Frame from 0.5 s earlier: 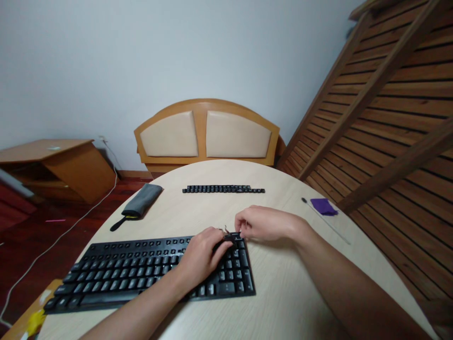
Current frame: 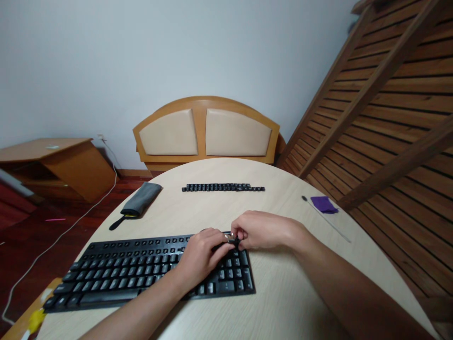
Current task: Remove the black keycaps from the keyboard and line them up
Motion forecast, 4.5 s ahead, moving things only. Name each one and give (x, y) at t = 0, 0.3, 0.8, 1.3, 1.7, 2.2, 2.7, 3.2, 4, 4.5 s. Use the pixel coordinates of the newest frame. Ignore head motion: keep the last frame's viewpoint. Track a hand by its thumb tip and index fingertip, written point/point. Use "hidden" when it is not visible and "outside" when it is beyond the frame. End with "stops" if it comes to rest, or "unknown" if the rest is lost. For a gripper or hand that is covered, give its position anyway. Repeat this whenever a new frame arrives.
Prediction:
wire keycap puller with black grip: (231, 240) (226, 231) (216, 220) (209, 215) (211, 217) (213, 220) (213, 219) (213, 221) (226, 231) (238, 238)
black keycap: hidden hidden hidden (221, 233) (221, 225) (270, 179) (269, 188) stops
left hand: (232, 244)/(232, 250) (229, 236)/(229, 244) (221, 224)/(221, 234) (216, 219)/(214, 230) (218, 221)/(215, 232) (220, 223)/(217, 233) (220, 223)/(217, 234) (220, 224)/(217, 234) (230, 235)/(234, 241) (239, 244)/(240, 248)
right hand: (244, 247)/(238, 245) (239, 248)/(239, 245) (233, 240)/(228, 234) (226, 234)/(221, 232) (223, 229)/(221, 225) (270, 181)/(269, 178) (273, 190)/(269, 187) (270, 191)/(267, 188) (245, 217)/(243, 218) (249, 246)/(243, 240)

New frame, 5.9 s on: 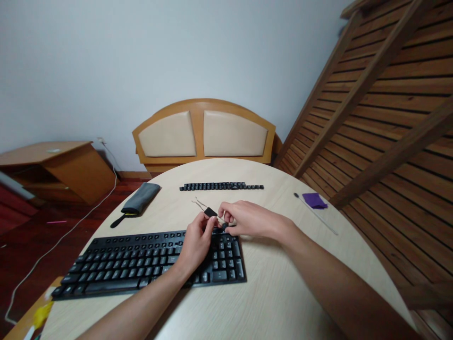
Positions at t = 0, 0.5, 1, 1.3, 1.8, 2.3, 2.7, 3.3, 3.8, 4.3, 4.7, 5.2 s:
black keyboard: (154, 263) (154, 263) (154, 263) (154, 263) (154, 263) (154, 263) (154, 263) (154, 263) (168, 260) (253, 256) (250, 256) (264, 251)
wire keycap puller with black grip: (210, 213) (202, 210) (210, 216) (211, 216) (211, 217) (211, 217) (212, 217) (205, 213) (202, 213) (192, 207) (194, 215) (198, 210)
black keycap: (224, 226) (239, 198) (250, 176) (270, 182) (267, 187) stops
left hand: (216, 216)/(217, 225) (210, 213)/(210, 220) (218, 218)/(219, 223) (219, 219)/(221, 224) (219, 219)/(221, 224) (219, 219)/(220, 225) (219, 219)/(221, 225) (212, 216)/(215, 222) (209, 217)/(215, 223) (195, 213)/(198, 223) (190, 221)/(194, 225) (184, 222)/(188, 220)
right hand: (230, 228)/(220, 219) (219, 223)/(216, 225) (250, 179)/(247, 173) (270, 185)/(267, 181) (269, 188)/(266, 184) (268, 189)/(264, 185) (267, 189)/(264, 185) (234, 205)/(233, 206) (227, 233)/(225, 231) (295, 232)/(288, 228) (252, 221)/(248, 212) (193, 213)/(194, 215)

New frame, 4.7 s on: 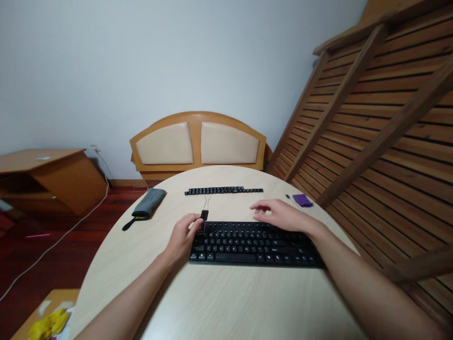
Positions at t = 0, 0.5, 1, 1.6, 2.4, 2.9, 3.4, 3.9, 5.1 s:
black keyboard: (256, 243) (273, 244) stops
wire keycap puller with black grip: (205, 214) (208, 210) (208, 216) (207, 224) (207, 221) (209, 219) (202, 216) (197, 222) (202, 221)
left hand: (202, 220)/(204, 224) (196, 221)/(198, 220) (195, 237)/(197, 234) (195, 234)/(198, 235) (195, 234)/(196, 237) (195, 235)/(196, 236) (194, 235)/(197, 231) (194, 235)/(196, 231) (198, 235)/(199, 233)
right hand: (255, 217)/(250, 211) (204, 212)/(205, 215) (204, 219)/(207, 221) (202, 228)/(200, 230) (203, 223)/(204, 228) (205, 221)/(206, 225) (200, 219)/(202, 225) (196, 226)/(199, 232) (200, 225)/(202, 227)

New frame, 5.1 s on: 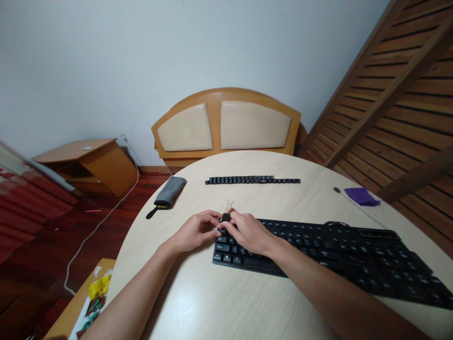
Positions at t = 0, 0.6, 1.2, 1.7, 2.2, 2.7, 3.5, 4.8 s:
wire keycap puller with black grip: (226, 217) (233, 208) (239, 201) (243, 199) (241, 200) (240, 201) (238, 203) (232, 218)
wider black keycap: (222, 230) (224, 221) (226, 219) (215, 213) (211, 210) (207, 190) (205, 186) (208, 185)
left hand: (221, 233)/(223, 231) (224, 224)/(222, 220) (229, 225)/(225, 215) (221, 216)/(217, 213) (215, 214)/(213, 207) (208, 191)/(206, 188) (209, 187)/(204, 184) (222, 224)/(227, 218)
right hand: (224, 222)/(226, 224) (227, 212)/(227, 213) (231, 203)/(232, 204) (234, 200)/(236, 203) (232, 201)/(235, 206) (231, 202)/(234, 206) (231, 204)/(233, 207) (225, 222)/(227, 230)

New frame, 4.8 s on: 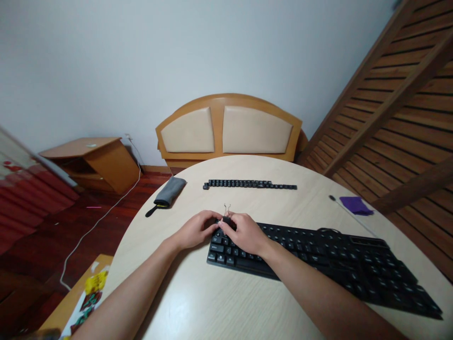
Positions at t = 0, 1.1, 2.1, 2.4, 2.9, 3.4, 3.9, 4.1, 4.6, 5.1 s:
wire keycap puller with black grip: (227, 220) (232, 215) (238, 209) (238, 208) (238, 209) (237, 210) (237, 210) (237, 211) (238, 207) (243, 213)
black keycap: hidden hidden (228, 227) (228, 226) (216, 185) (210, 187) stops
left hand: (218, 225)/(224, 219) (220, 227)/(224, 230) (227, 231)/(231, 225) (226, 230)/(229, 226) (216, 188)/(217, 185) (211, 189)/(212, 186) (211, 190)/(211, 186) (210, 189)/(211, 186) (219, 196)/(221, 190) (224, 223)/(230, 219)
right hand: (220, 223)/(222, 231) (226, 221)/(226, 230) (229, 214)/(232, 216) (229, 213)/(232, 216) (228, 214)/(232, 217) (229, 214)/(232, 217) (229, 215)/(232, 217) (228, 215)/(231, 217) (230, 211)/(231, 215) (237, 217)/(235, 216)

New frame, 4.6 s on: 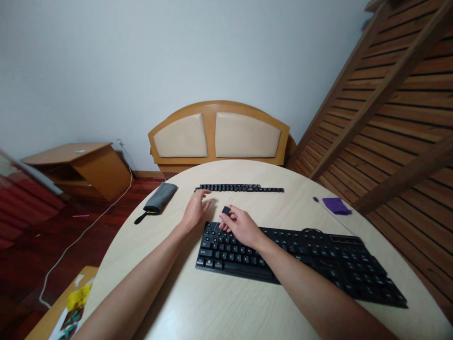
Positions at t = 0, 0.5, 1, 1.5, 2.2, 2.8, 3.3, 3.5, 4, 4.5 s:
wire keycap puller with black grip: (226, 211) (231, 217) (228, 224) (223, 233) (223, 226) (224, 224) (229, 219) stops
left hand: (210, 201)/(211, 194) (214, 227)/(219, 222) (213, 226)/(220, 223) (213, 228)/(219, 227) (214, 228)/(218, 230) (217, 240)/(219, 236) (220, 239)/(221, 235) (218, 238)/(222, 233) (220, 240)/(224, 235) (219, 238)/(228, 235)
right hand: (219, 215)/(220, 219) (225, 221)/(223, 220) (223, 228)/(220, 226) (219, 240)/(214, 235) (222, 230)/(227, 241) (222, 229)/(228, 238) (224, 224)/(225, 232) (225, 223)/(225, 232) (225, 221)/(226, 232) (224, 222)/(229, 231)

